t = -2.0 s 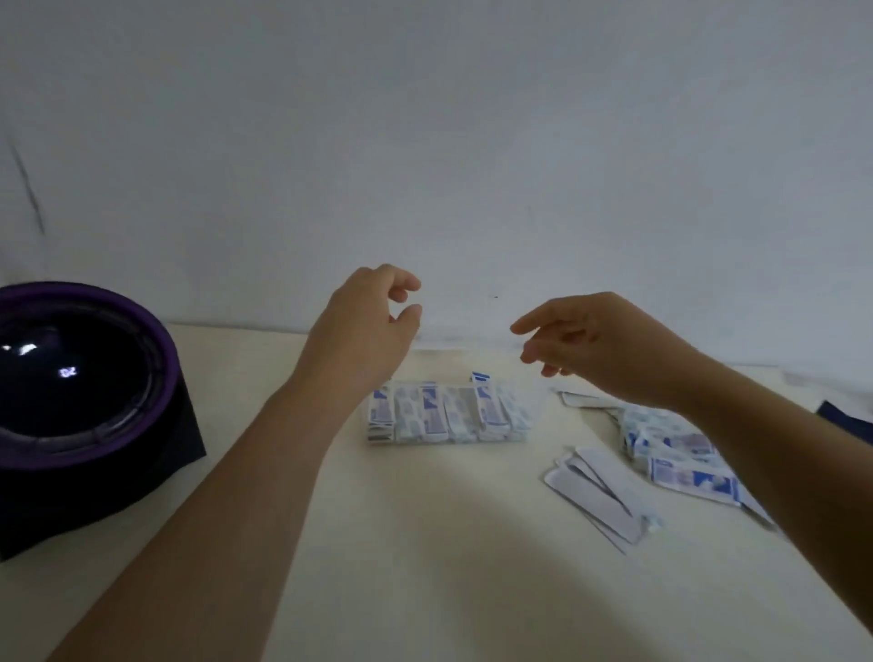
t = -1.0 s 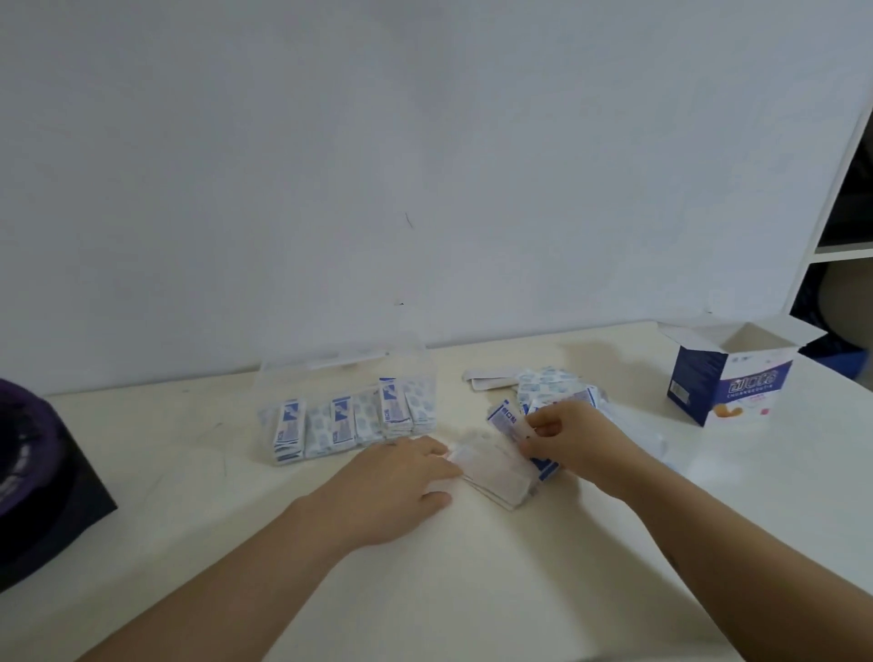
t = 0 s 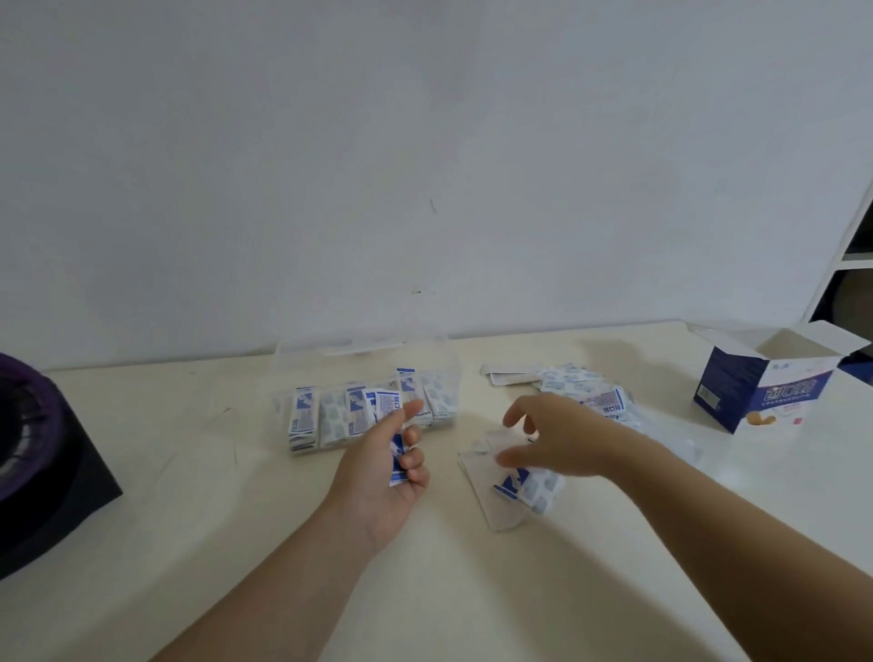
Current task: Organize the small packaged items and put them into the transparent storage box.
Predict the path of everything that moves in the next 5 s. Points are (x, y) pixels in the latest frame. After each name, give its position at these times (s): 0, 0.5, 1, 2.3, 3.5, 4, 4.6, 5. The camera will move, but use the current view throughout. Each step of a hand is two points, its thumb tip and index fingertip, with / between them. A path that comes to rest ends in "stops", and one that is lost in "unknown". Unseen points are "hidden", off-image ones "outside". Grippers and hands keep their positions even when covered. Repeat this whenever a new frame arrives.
stack of blue-and-white bandage packets: (391, 434) (405, 438) (395, 438) (402, 456) (383, 436) (414, 450) (425, 443) (419, 449)
left hand: (407, 412)/(427, 402) (421, 411)/(443, 411) (404, 406)/(421, 412) (418, 416)/(437, 427) (393, 404)/(404, 405) (447, 408)/(463, 415) (457, 413)/(473, 407) (436, 416)/(461, 409)
right hand: (494, 458)/(496, 419) (533, 416)/(561, 434) (523, 419)/(487, 411) (496, 412)/(487, 418) (475, 426)/(477, 426) (466, 459)/(443, 424) (452, 444)/(444, 442) (467, 440)/(444, 424)

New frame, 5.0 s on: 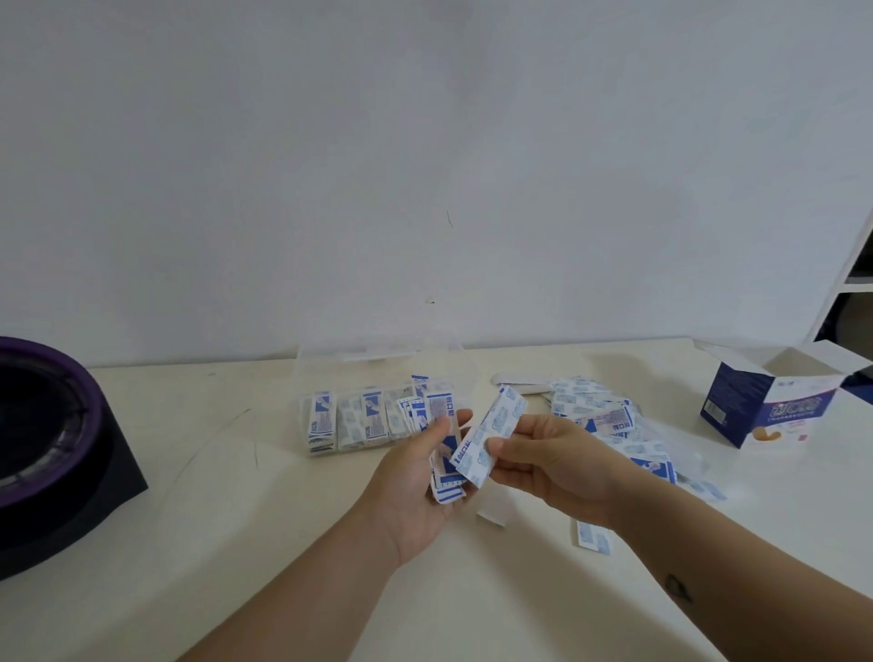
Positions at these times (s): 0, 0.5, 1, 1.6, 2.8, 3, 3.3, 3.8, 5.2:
stack of blue-and-white bandage packets: (439, 450) (446, 452) (432, 449) (436, 452) (420, 458) (422, 462) (424, 461) (418, 456) (442, 456)
stack of pale patterned bandage packets: (592, 532) (592, 532) (592, 532) (592, 532) (592, 532) (599, 533) (578, 533) (507, 510) (517, 513)
left hand: (454, 420)/(478, 414) (467, 424)/(482, 427) (459, 423)/(464, 411) (459, 425)/(460, 419) (446, 428)/(457, 413) (447, 431)/(457, 418) (448, 431)/(458, 416) (443, 425)/(454, 409) (446, 417)/(472, 413)
right hand: (484, 444)/(461, 429) (477, 446)/(457, 452) (500, 394)/(484, 405) (565, 476)/(553, 442) (579, 448)/(541, 446) (586, 484)/(538, 485) (602, 524)/(573, 494) (483, 518)/(502, 492) (621, 465)/(613, 435)

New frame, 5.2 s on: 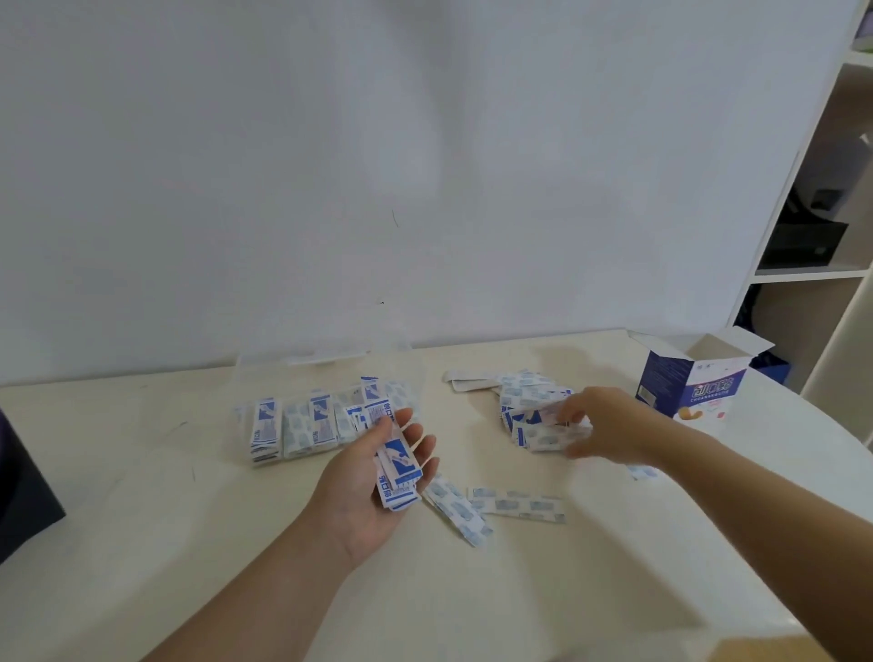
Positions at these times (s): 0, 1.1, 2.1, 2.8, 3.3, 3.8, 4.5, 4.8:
stack of blue-and-white bandage packets: (390, 456) (379, 465) (381, 462) (395, 466) (388, 465) (370, 461) (373, 466) (383, 464)
left hand: (393, 417)/(418, 411) (395, 429)/(413, 425) (402, 425)/(417, 423) (405, 426)/(422, 423) (394, 417)/(417, 421) (374, 413)/(394, 415) (382, 419)/(398, 417) (388, 396)/(406, 411)
right hand: (564, 451)/(557, 424) (477, 475)/(485, 450) (566, 449)/(566, 444) (545, 463)/(541, 443) (542, 468)/(547, 452) (462, 467)/(438, 467) (541, 447)/(547, 434) (491, 393)/(486, 417)

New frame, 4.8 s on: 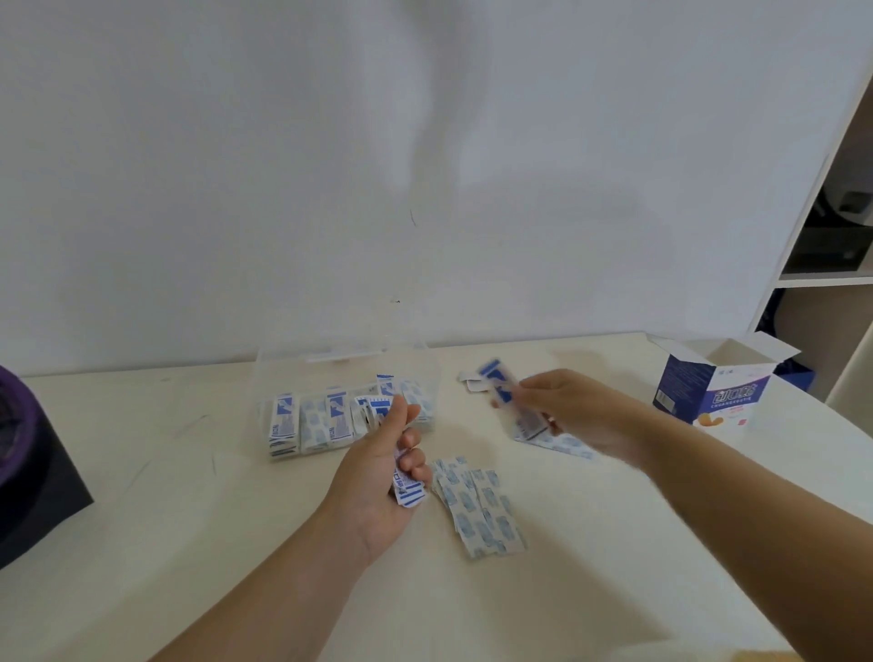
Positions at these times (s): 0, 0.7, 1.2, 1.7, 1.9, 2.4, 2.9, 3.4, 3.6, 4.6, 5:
stack of blue-and-white bandage packets: (400, 461) (421, 469) (441, 446) (402, 438) (378, 458) (411, 492) (376, 467) (368, 446) (379, 440) (384, 453) (390, 431)
stack of pale patterned bandage packets: (479, 508) (479, 508) (479, 508) (479, 508) (479, 508) (447, 519) (432, 516) (420, 529) (412, 455) (394, 436) (417, 433)
left hand: (406, 394)/(423, 409) (448, 415)/(464, 421) (473, 449)/(491, 442) (431, 429)/(440, 430) (403, 446)/(415, 462) (438, 479)/(446, 489) (395, 465)/(401, 473) (380, 457)/(385, 470) (425, 430)/(408, 442) (418, 427)/(416, 423) (423, 430)/(426, 424)
right hand: (508, 394)/(502, 418) (418, 543)/(402, 358) (421, 524)/(388, 394) (431, 418)/(445, 342) (499, 428)/(505, 430) (458, 484)/(456, 486) (442, 504)/(441, 489) (428, 529)/(444, 500) (416, 462)/(422, 449) (444, 450)/(431, 445) (425, 437)/(437, 410)

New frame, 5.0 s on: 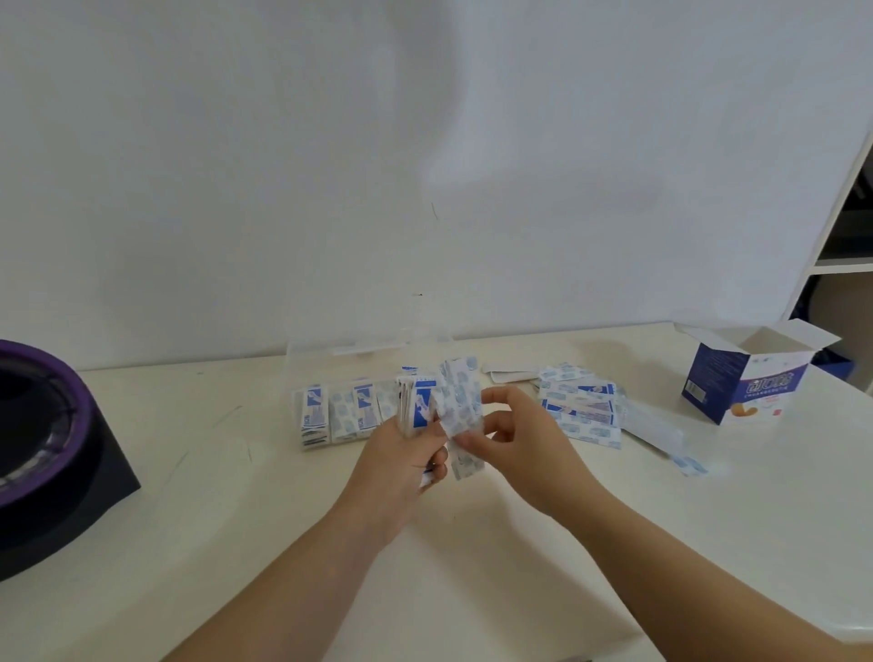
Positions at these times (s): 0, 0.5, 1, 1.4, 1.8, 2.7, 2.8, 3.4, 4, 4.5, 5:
stack of blue-and-white bandage packets: (419, 420) (436, 426) (422, 397) (299, 337) (299, 348) (295, 347) (295, 348) (296, 348) (309, 337) (347, 332) (349, 315)
stack of pale patterned bandage packets: (461, 415) (473, 434) (447, 393) (369, 328) (321, 398) (325, 413) (323, 413) (329, 414) hidden hidden (337, 418)
left hand: (451, 419)/(454, 414) (453, 422)/(456, 437) (441, 388)/(443, 411) (304, 336)/(313, 329) (296, 349)/(307, 338) (292, 353)/(306, 349) (291, 354)/(306, 348) (293, 351)/(306, 344) (346, 326)/(349, 330) (386, 339)/(392, 344) (371, 318)/(384, 313)
right hand: (454, 426)/(464, 400) (465, 435)/(471, 445) (452, 398)/(447, 414) (385, 329)/(381, 319) (359, 382)/(366, 384) (346, 398)/(354, 396) (347, 396)/(360, 397) (350, 406)/(362, 404) (307, 310)/(264, 274) (352, 297)/(292, 258) (356, 261)/(324, 255)

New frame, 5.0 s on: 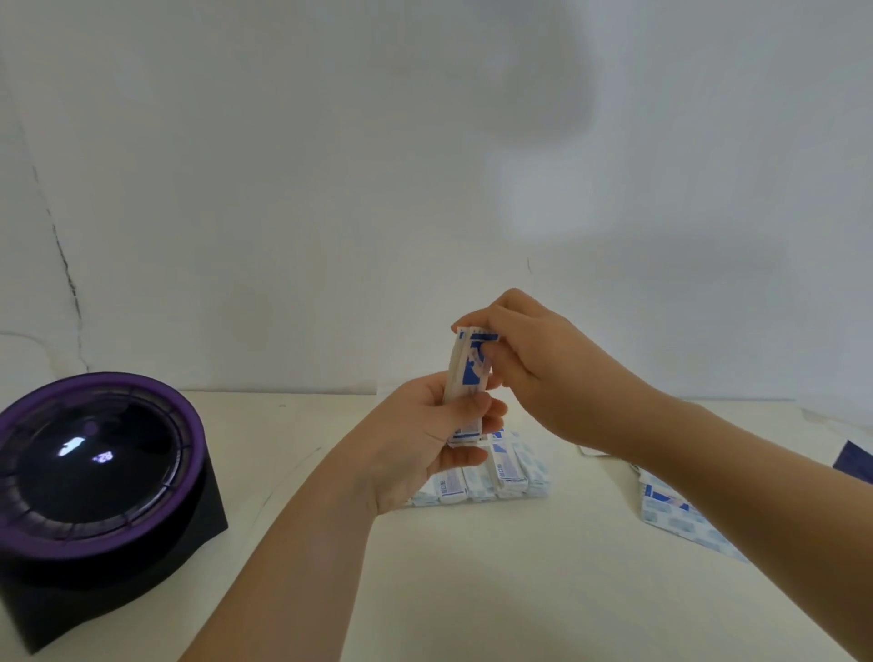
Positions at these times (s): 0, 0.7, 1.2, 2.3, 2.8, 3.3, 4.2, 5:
stack of blue-and-white bandage packets: (469, 385) (452, 353) (442, 433) (450, 475) (449, 471) stops
blue-and-white bandage packet: hidden hidden hidden hidden hidden hidden (681, 497) (536, 493)
pale patterned bandage packet: (689, 528) hidden hidden hidden hidden hidden (672, 519) (610, 503)
left hand: (489, 390)/(504, 385) (421, 381)/(419, 355) (397, 412)/(423, 416) (431, 438)/(437, 442) (433, 443)/(435, 445) (428, 406)/(442, 408) (634, 541)/(647, 537) (557, 484)/(578, 474)
right hand: (483, 329)/(446, 318) (455, 357)/(449, 356) (457, 431)/(456, 426) (452, 455)/(460, 452) (458, 450)/(472, 448) (456, 424)/(462, 405) (696, 536)/(696, 511) (609, 505)/(592, 529)

